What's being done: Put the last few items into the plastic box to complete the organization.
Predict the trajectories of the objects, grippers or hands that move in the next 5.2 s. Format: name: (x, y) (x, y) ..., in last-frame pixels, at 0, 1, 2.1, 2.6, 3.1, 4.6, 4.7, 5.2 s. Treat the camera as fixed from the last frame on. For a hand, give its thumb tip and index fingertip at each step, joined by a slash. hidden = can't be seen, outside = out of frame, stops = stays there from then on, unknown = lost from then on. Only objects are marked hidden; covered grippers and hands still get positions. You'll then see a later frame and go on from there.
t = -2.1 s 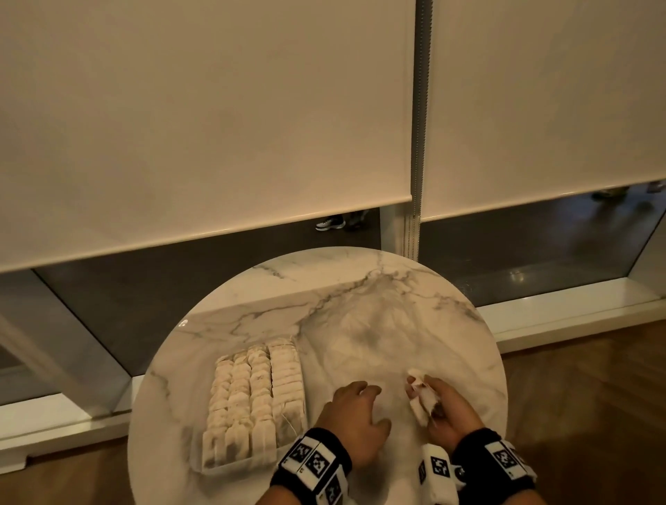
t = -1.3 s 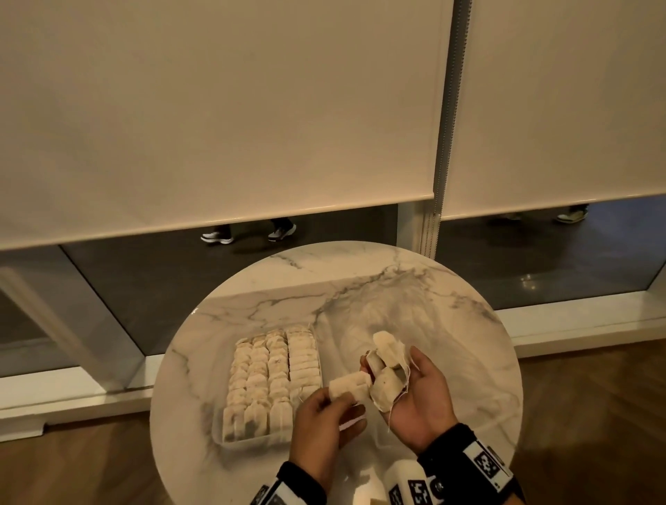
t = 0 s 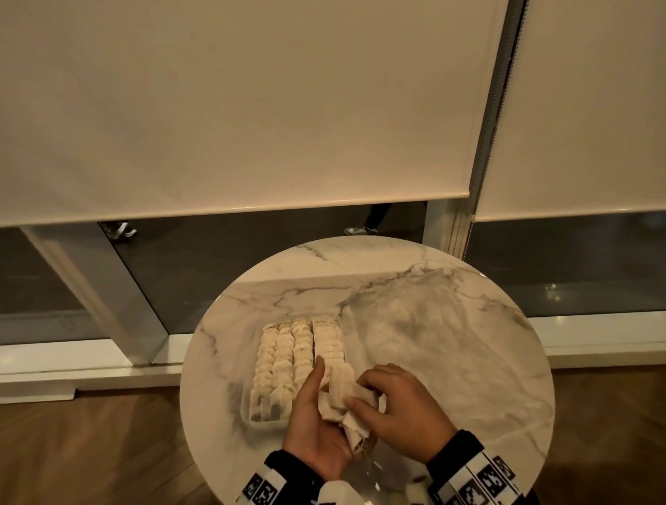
bunch of white tea bags: (341, 408) (254, 409) (243, 411) (254, 409) (255, 412) (293, 428) (294, 431) (266, 427)
white tea bag: (344, 386) (324, 382) hidden hidden hidden hidden hidden hidden
white tea bag: hidden hidden hidden hidden hidden (295, 389) (297, 392) (329, 356)
left hand: (334, 360)/(375, 383) (258, 378)/(263, 377) (245, 380)/(251, 383) (257, 380)/(262, 380) (257, 379)/(263, 379) (293, 381)/(304, 379) (294, 383)/(305, 382) (269, 384)/(276, 382)
right hand: (347, 400)/(360, 403) (333, 372)/(331, 376) (338, 373)/(315, 364) (303, 402)/(304, 401) (321, 394)/(320, 401) (288, 381)/(288, 383) (295, 381)/(295, 383) (334, 358)/(337, 345)

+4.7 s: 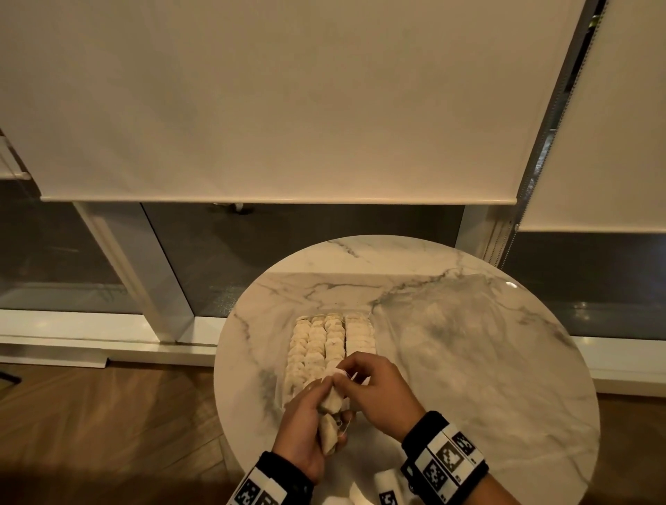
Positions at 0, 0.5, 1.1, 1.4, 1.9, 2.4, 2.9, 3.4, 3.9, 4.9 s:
bunch of white tea bags: (330, 424) (302, 416) (295, 419) (295, 418) (295, 417) (295, 419) (295, 418) (296, 418) (297, 418) (323, 425)
white tea bag: (335, 386) (367, 354) (362, 373) (359, 391) (360, 395) hidden hidden hidden hidden hidden
left hand: (332, 377)/(342, 376) (307, 375)/(313, 373) (299, 379)/(303, 379) (298, 379)/(303, 378) (298, 379)/(304, 379) (298, 379)/(303, 380) (299, 378)/(302, 378) (301, 378)/(305, 378) (302, 379)/(305, 381) (316, 370)/(345, 372)
right hand: (334, 375)/(334, 377) (372, 357)/(376, 343) (370, 369)/(359, 363) (369, 384)/(346, 380) (372, 396)/(353, 388) (365, 393)/(354, 394) (362, 377)/(353, 369) (344, 399)/(358, 410) (330, 402)/(350, 425) (340, 389)/(340, 387)

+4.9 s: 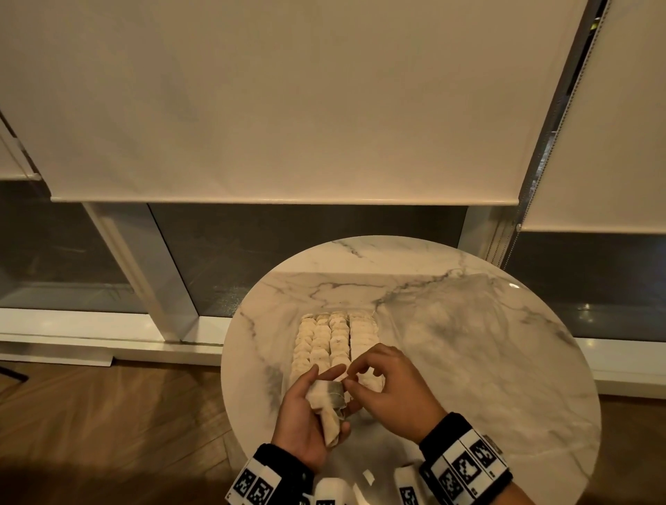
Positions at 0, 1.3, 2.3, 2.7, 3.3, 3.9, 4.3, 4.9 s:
bunch of white tea bags: (329, 419) (326, 400) (315, 390) (318, 379) (308, 379) (299, 380) (218, 376) (337, 407)
white tea bag: (327, 395) (354, 378) (363, 367) (351, 369) (354, 382) (367, 374) (367, 378) hidden
left hand: (322, 365)/(350, 368) (346, 375)/(346, 373) (331, 381)/(345, 384) (340, 364)/(339, 371) (343, 368)/(347, 367) (312, 368)/(319, 374) (231, 359)/(239, 356) (345, 396)/(351, 397)
right hand: (346, 383)/(346, 382) (353, 374)/(349, 358) (363, 360)/(362, 360) (349, 370)/(356, 362) (352, 369)/(354, 371) (361, 353)/(364, 357) (367, 356)/(359, 351) (359, 392)/(341, 378)

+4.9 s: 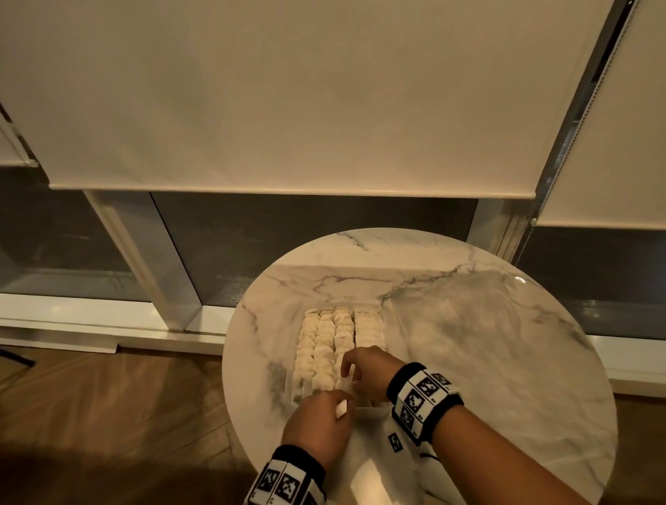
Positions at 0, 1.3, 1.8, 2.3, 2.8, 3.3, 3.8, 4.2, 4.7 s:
bunch of white tea bags: (341, 408) (369, 403) (343, 379) (347, 403) (352, 409) hidden hidden hidden hidden
white tea bag: hidden hidden hidden (348, 380) (362, 380) (375, 375) (362, 361) (352, 379) (344, 390)
white tea bag: hidden hidden hidden hidden hidden (327, 399) (305, 396) (274, 391) (286, 390)
left hand: (350, 396)/(355, 398) (376, 392)/(372, 402) (338, 351)/(359, 360) (335, 351)/(373, 358) (343, 352)/(382, 374) (324, 391)/(333, 374) (308, 382)/(307, 371) (272, 376)/(271, 370) (283, 375)/(285, 370)
right hand: (364, 391)/(345, 376) (384, 373)/(384, 367) (373, 356)/(373, 359) (358, 384)/(354, 358) (364, 372)/(368, 377) (376, 362)/(372, 360) (363, 344)/(363, 347) (354, 363)/(352, 363) (346, 383)/(343, 378)

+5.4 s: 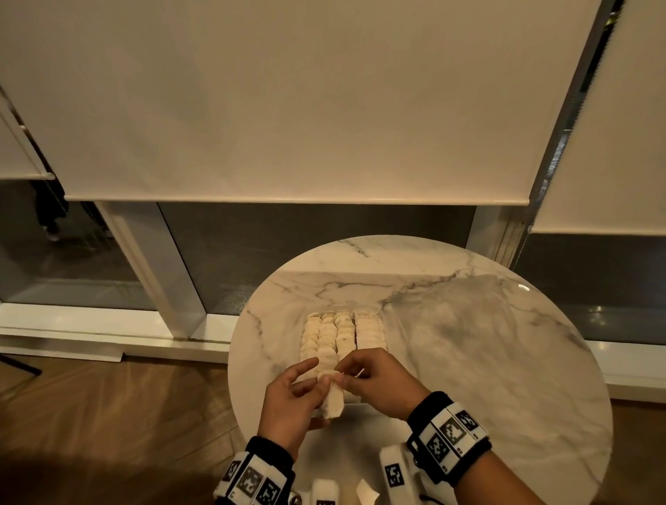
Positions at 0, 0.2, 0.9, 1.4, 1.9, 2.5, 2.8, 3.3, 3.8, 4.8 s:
white tea bag: (332, 396) (325, 383) (334, 368) (367, 368) (351, 381) (359, 382) (352, 375) (345, 379) hidden hidden
left hand: (328, 376)/(320, 360) (321, 375)/(319, 364) (328, 370)/(325, 370) (317, 371)/(315, 367) (340, 366)/(344, 358) (334, 379)/(339, 380) (344, 398)/(337, 401) (350, 398)/(336, 398) (349, 397)/(340, 397) (348, 393)/(338, 404)
right hand: (333, 375)/(332, 374) (331, 390)/(341, 391) (348, 370)/(349, 372) (368, 359)/(369, 366) (368, 370)/(368, 377) (366, 365)/(370, 376) (353, 366)/(359, 369) (343, 378)/(342, 374) (349, 385)/(344, 372) (347, 381)/(363, 405)

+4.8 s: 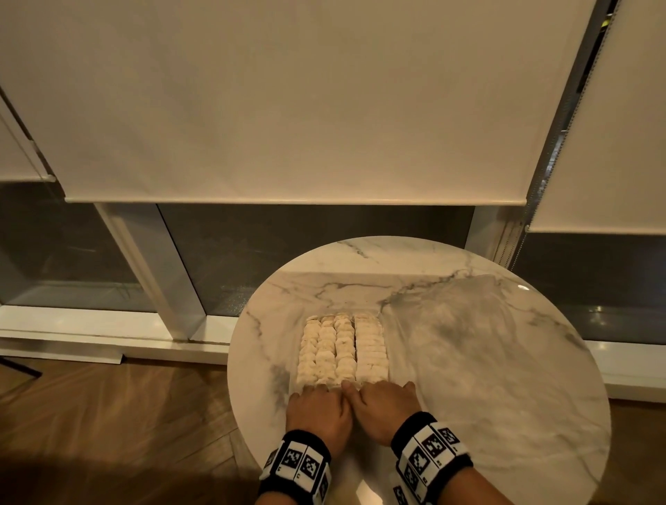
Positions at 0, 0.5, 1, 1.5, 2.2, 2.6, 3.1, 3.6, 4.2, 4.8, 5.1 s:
clear plastic box of tea bags: (343, 363) (343, 363) (343, 363) (343, 363) (343, 363) (343, 363) (343, 363) (343, 363) (343, 363) (337, 364) (327, 346)
left hand: (347, 393)/(337, 404) (345, 394)/(336, 398) (345, 397)/(335, 411) (327, 385)/(324, 381) (340, 393)/(331, 349) (330, 388)/(322, 379) (333, 389)/(324, 395) (316, 403)/(290, 350) (308, 396)/(286, 371) (288, 387)/(285, 375) (289, 367)/(276, 347)
right hand: (346, 381)/(362, 405) (344, 380)/(360, 404) (342, 380)/(356, 408) (354, 388)/(363, 391) (347, 397)/(345, 398) (342, 393)/(347, 392) (345, 395)/(350, 396) (348, 398)/(354, 383) (338, 400)/(351, 389) (380, 376)/(380, 371) (364, 358)/(364, 353)

